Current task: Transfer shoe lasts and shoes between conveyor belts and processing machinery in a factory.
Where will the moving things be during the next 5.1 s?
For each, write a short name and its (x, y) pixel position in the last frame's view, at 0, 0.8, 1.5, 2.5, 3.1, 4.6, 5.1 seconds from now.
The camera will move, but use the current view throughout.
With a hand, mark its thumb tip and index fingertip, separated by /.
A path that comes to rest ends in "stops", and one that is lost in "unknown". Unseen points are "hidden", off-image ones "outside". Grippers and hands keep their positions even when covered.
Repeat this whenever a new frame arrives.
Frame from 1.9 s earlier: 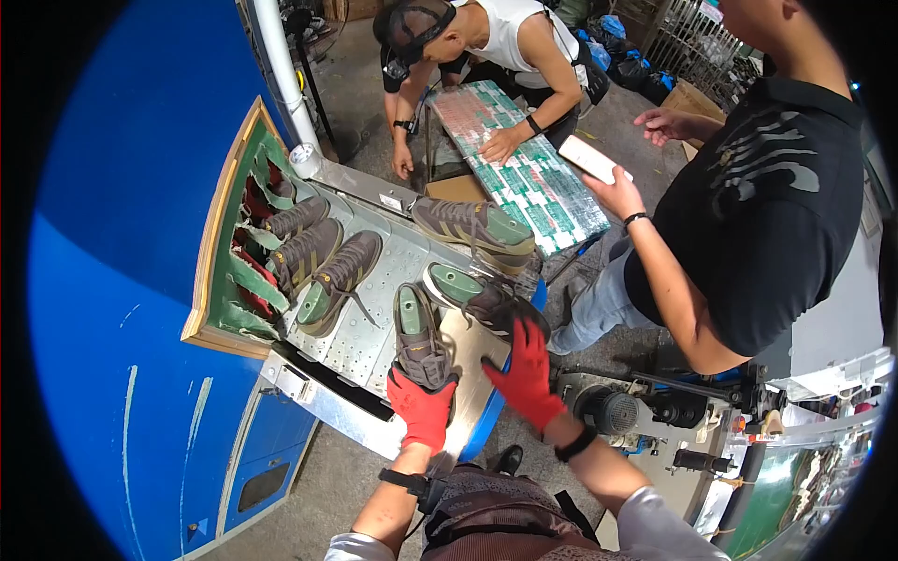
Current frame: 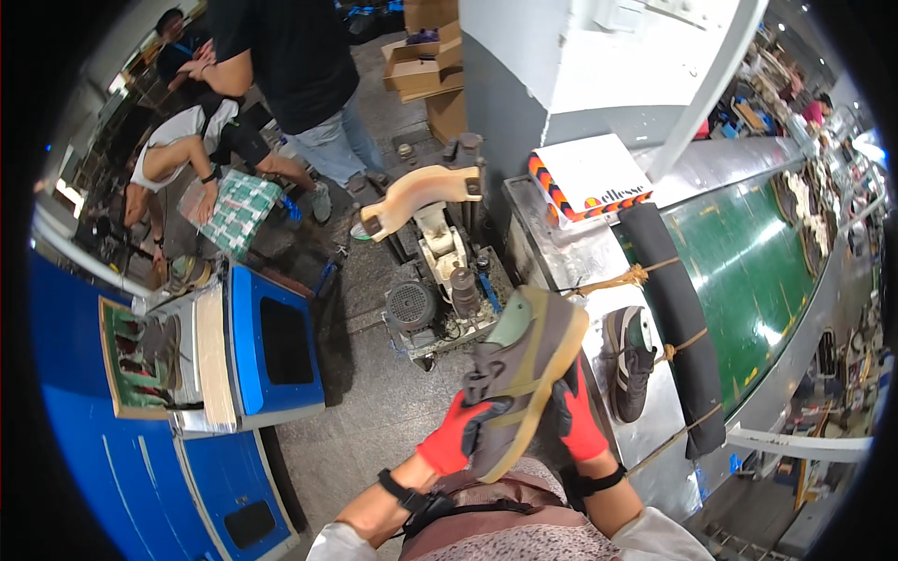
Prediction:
brown sneaker with olive stripes: (522, 379) (497, 316) (490, 333) (443, 437) (510, 360) (613, 275) (613, 275)
brown sneaker with white stripes: (629, 365) (629, 365) (629, 365) (629, 365) (629, 365) (550, 323) (503, 291)
green shoe last: (514, 321) hidden hidden (457, 321) (643, 365) (684, 439) (684, 439)
green shoe last: (634, 331) (634, 331) (634, 331) (634, 331) hidden (504, 283) hidden
left hand: (486, 414)/(495, 399) (469, 322)/(504, 306) (465, 337)/(498, 315) (393, 449)/(396, 427) (481, 389)/(447, 358) (511, 339)/(535, 329) (485, 316)/(514, 300)
right hand: (555, 383)/(578, 341) (458, 301)/(489, 234) (457, 327)/(503, 266) (499, 327)/(466, 325) (631, 382)/(636, 363) (551, 348)/(580, 284) (458, 303)/(499, 238)

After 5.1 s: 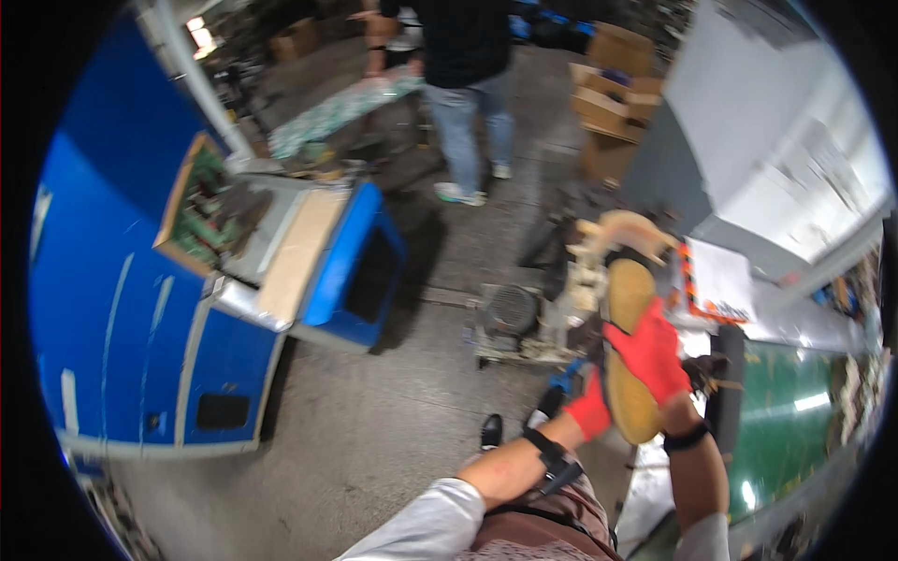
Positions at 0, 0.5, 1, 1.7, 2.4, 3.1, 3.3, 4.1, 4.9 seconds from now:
brown sneaker with olive stripes: (706, 370) (706, 370) (706, 370) (706, 370) (706, 370) (690, 376) (693, 379) (746, 381) (778, 392)
brown sneaker with white stripes: (631, 344) (629, 360) (636, 368) (500, 465) (671, 426) (692, 421) (697, 420) (765, 415) (778, 395)
green shoe last: (674, 536) (674, 536) (674, 536) (674, 536) (674, 536) (673, 531) (676, 530) (671, 524) (682, 520)
green shoe last: hidden hidden hidden (601, 341) (741, 525) (690, 547) (694, 544) (691, 539) (699, 536)
left hand: (603, 356)/(629, 355) (597, 365)/(623, 371) (604, 356)/(633, 362) (467, 449)/(482, 435) (660, 415)/(669, 388) (678, 411)/(692, 392) (680, 407)/(694, 393) (748, 395)/(748, 386) (780, 373)/(775, 377)
right hand: (610, 337)/(660, 302) (615, 359)/(660, 320) (617, 366)/(657, 331) (617, 336)/(586, 327) (701, 537)/(730, 540) (648, 542)/(668, 542) (644, 539)/(668, 538) (644, 533)/(661, 531) (650, 532)/(667, 531)

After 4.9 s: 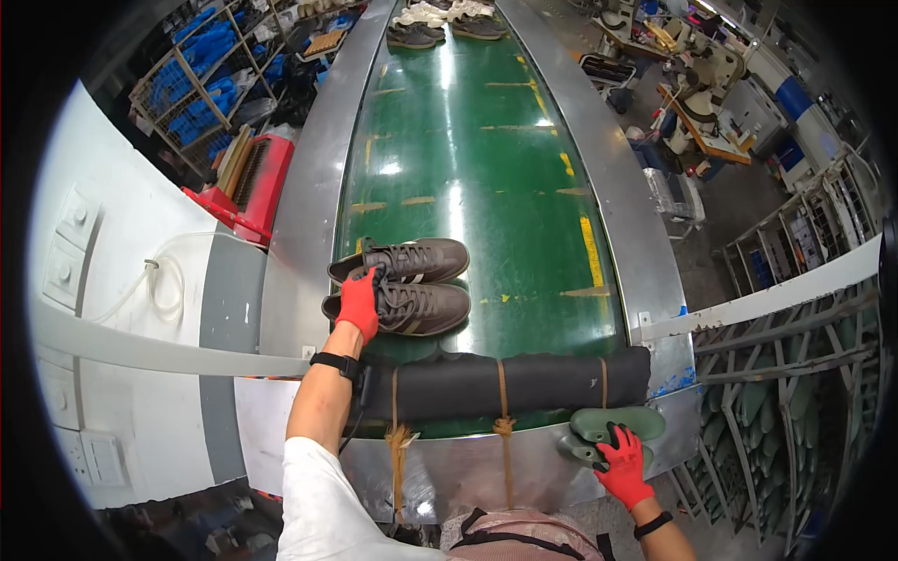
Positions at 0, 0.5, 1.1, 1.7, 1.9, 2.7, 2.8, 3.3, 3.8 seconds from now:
brown sneaker with olive stripes: (403, 262) (359, 238) (332, 248) (374, 271) (374, 271) (374, 271) (374, 271) (374, 271) hidden
brown sneaker with white stripes: (403, 309) (358, 281) (342, 293) (427, 351) (427, 351) (427, 351) (427, 351) (427, 351) hidden
green shoe last: (586, 450) (580, 446) (616, 452) (617, 459) (614, 454) (592, 471) (591, 472) (653, 482) outside
green shoe last: (617, 424) (616, 425) (620, 421) (608, 423) (610, 421) (611, 441) (610, 442) (677, 476) outside
left hand: (373, 267)/(381, 269) (327, 246)/(333, 247) (306, 281)/(297, 275) (592, 433)/(587, 410) (592, 453)/(593, 414) (573, 475)/(577, 475) (573, 472)/(576, 472) (646, 485)/(646, 477) outside
right hand: (596, 472)/(599, 448) (599, 470)/(601, 451) (588, 466)/(590, 446) (600, 479)/(611, 474) (568, 471)/(582, 470) (606, 460)/(622, 421) (606, 463)/(623, 425) (658, 497)/(686, 479) outside

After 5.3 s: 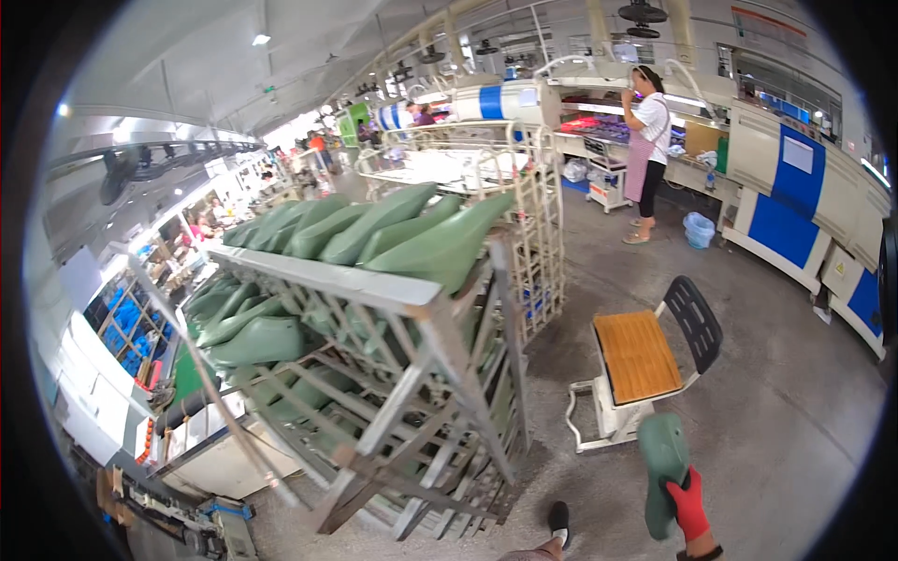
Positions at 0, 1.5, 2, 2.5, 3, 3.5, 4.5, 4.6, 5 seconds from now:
green shoe last: hidden (531, 348) (388, 194) (404, 188) (476, 199) (472, 219) hidden hidden hidden
green shoe last: (664, 470) (553, 213) (516, 200) (471, 186) (419, 172) (438, 199) hidden hidden hidden
chair with wooden seat and black backrest: (638, 358) (638, 358) (638, 358) (638, 358) (638, 358) (638, 358) (690, 384) (689, 385) (701, 406)
left hand: outside/(434, 551) (572, 363)/(517, 367) (421, 200)/(400, 229) (433, 182)/(417, 206) (477, 185)/(478, 212) (460, 240)/(493, 269) (741, 415)/(730, 428) (754, 411)/(743, 424) (772, 414)/(753, 426)
right hand: (663, 490)/(674, 467) (589, 225)/(567, 200) unknown

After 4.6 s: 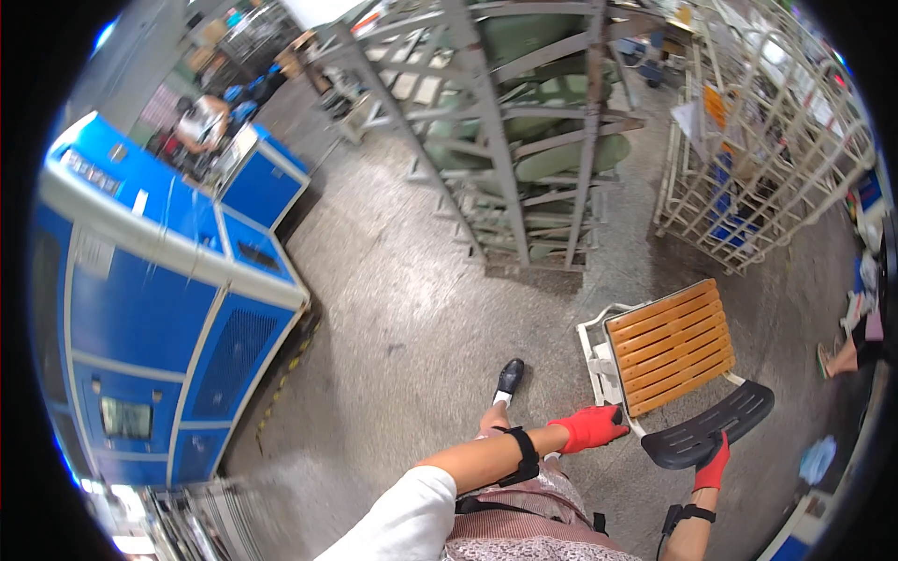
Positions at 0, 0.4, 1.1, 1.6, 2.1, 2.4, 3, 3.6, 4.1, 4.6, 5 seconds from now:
chair with wooden seat and black backrest: (669, 351) (641, 386) (658, 403) (672, 397) (687, 347) (673, 334) (732, 447) stops
cream metal rack cart: (758, 147) (758, 147) (758, 147) (758, 147) (758, 147) (758, 147) (758, 147) (780, 131) (773, 188) (779, 226) (790, 241)
left hand: (626, 428)/(614, 422) (622, 472)/(612, 445) (575, 475)/(585, 466) (563, 481)/(579, 460) (575, 429)/(581, 416) (578, 427)/(581, 404) (715, 471)/(702, 462) (837, 330)/(830, 314) (831, 367)/(825, 359) (855, 408)/(847, 415) (862, 420)/(854, 428)
right hand: (719, 431)/(714, 428) (661, 468)/(651, 460) (695, 473)/(683, 466) (676, 464)/(673, 464) (693, 404)/(685, 412) (738, 372)/(730, 374) (840, 158)/(835, 155) (864, 270)/(856, 248) (881, 219)/(872, 202) (870, 197)/(867, 201) (876, 204)/(874, 208)

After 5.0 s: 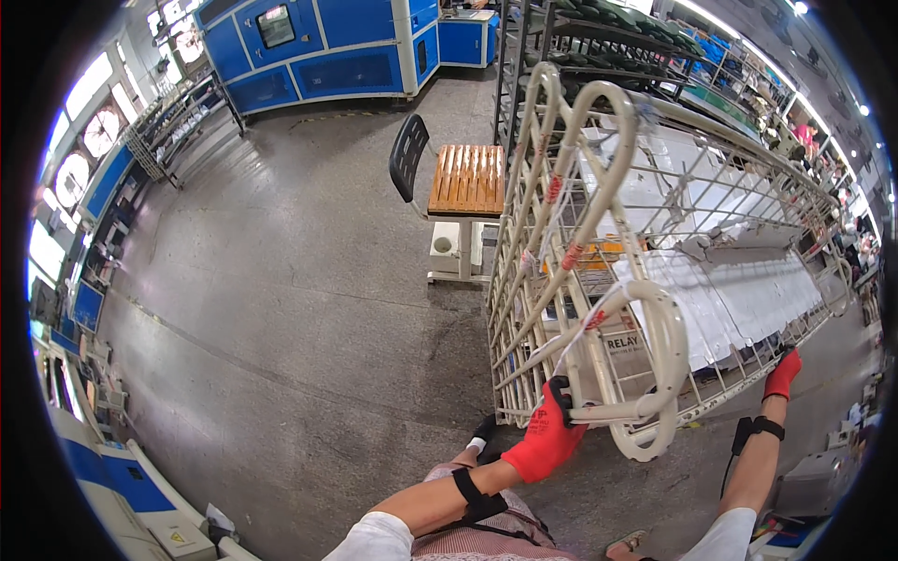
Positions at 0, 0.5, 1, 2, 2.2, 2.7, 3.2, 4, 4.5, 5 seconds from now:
cream metal rack cart: (659, 259) (623, 278) (611, 266) (562, 286) (546, 276) (537, 327) (428, 354) (382, 295) (358, 190) (369, 109)
left hand: (587, 419)/(565, 386) (459, 440)/(464, 411) (412, 385)/(428, 357) (257, 270)/(252, 258) (304, 395)/(300, 376) outside outside (242, 483)/(239, 455) (233, 287)/(227, 269) (261, 169)/(261, 162)
right hand: (792, 345)/(786, 347) (775, 374)/(770, 370) (771, 371)/(766, 369) outside (686, 547)/(703, 534) outside outside (571, 496)/(604, 469) (484, 235)/(523, 221) (436, 105)/(469, 97)

